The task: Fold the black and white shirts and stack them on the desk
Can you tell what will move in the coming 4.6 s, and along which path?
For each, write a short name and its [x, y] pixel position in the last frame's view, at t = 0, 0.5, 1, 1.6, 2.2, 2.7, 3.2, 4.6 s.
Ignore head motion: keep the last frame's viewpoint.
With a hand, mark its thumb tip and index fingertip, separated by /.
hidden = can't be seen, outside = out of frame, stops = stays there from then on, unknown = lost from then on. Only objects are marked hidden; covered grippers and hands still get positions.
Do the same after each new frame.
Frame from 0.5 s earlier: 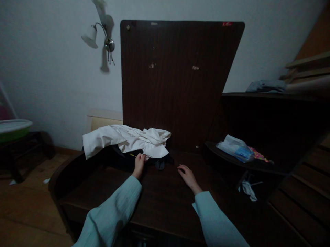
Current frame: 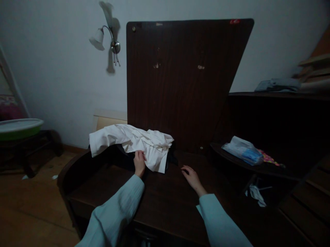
white shirt: [135, 141] [135, 141] [134, 139] [133, 140] [133, 139] [134, 140] [134, 140] [139, 148]
left hand: [140, 151]/[143, 154] [144, 161]/[139, 160] [145, 156]/[141, 158] [143, 159]/[142, 158] [143, 154]/[142, 155] [145, 155]/[143, 157] [146, 156]/[144, 155] [149, 158]/[151, 159]

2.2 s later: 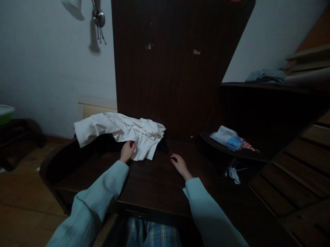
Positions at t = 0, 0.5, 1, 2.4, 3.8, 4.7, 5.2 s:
white shirt: [124, 129] [125, 129] [125, 130] [130, 138] [127, 135] [126, 134] hidden
left hand: [134, 143]/[134, 145] [137, 144]/[135, 146] [137, 146]/[136, 144] [141, 147]/[143, 148] [141, 152]/[143, 147] [128, 142]/[129, 140] unknown
right hand: [172, 159]/[169, 158] [172, 160]/[170, 159] [172, 160]/[170, 158] [171, 159]/[169, 158] [157, 164]/[155, 160] [157, 164]/[154, 164] [157, 165]/[154, 164]

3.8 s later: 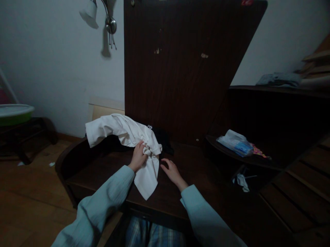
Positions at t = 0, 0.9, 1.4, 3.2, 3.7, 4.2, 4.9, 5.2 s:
white shirt: [133, 136] [132, 135] hidden [152, 153] [164, 155] [175, 165] [172, 159] [174, 156]
left hand: [147, 153]/[148, 148] [134, 143]/[135, 141] unknown

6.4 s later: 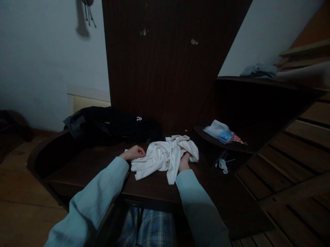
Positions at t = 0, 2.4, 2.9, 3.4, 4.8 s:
white shirt: [164, 156] [154, 177] [153, 179] [153, 179] [152, 185]
left hand: [145, 157]/[145, 159] [129, 136]/[131, 137] [124, 139]/[123, 136] [128, 143]/[128, 130] [137, 149]/[146, 138]

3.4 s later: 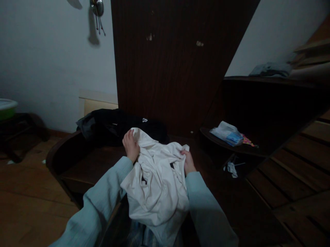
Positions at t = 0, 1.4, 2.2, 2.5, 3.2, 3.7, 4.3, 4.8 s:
white shirt: [159, 180] [158, 186] [155, 187] [155, 185] [155, 184] [154, 184] [155, 187] [158, 188]
left hand: [135, 144]/[135, 131] [143, 150]/[151, 139] [146, 149]/[151, 147] [146, 150]/[149, 147] [144, 143]/[146, 143] [146, 143]/[146, 144] [160, 153]/[159, 156] [155, 151]/[156, 143]

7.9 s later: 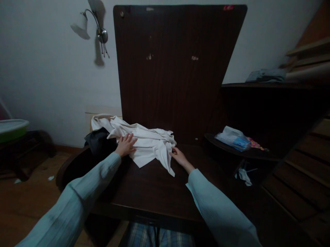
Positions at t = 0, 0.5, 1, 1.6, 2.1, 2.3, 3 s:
white shirt: [142, 141] [140, 138] [135, 136] stops
left hand: [134, 146]/[136, 138] [172, 177]/[177, 171] [156, 157]/[157, 155] [170, 182]/[170, 170] [171, 188]/[171, 173] stops
right hand: [169, 152]/[169, 147] [177, 155]/[175, 156] [190, 155]/[188, 153] [172, 181]/[173, 168] stops

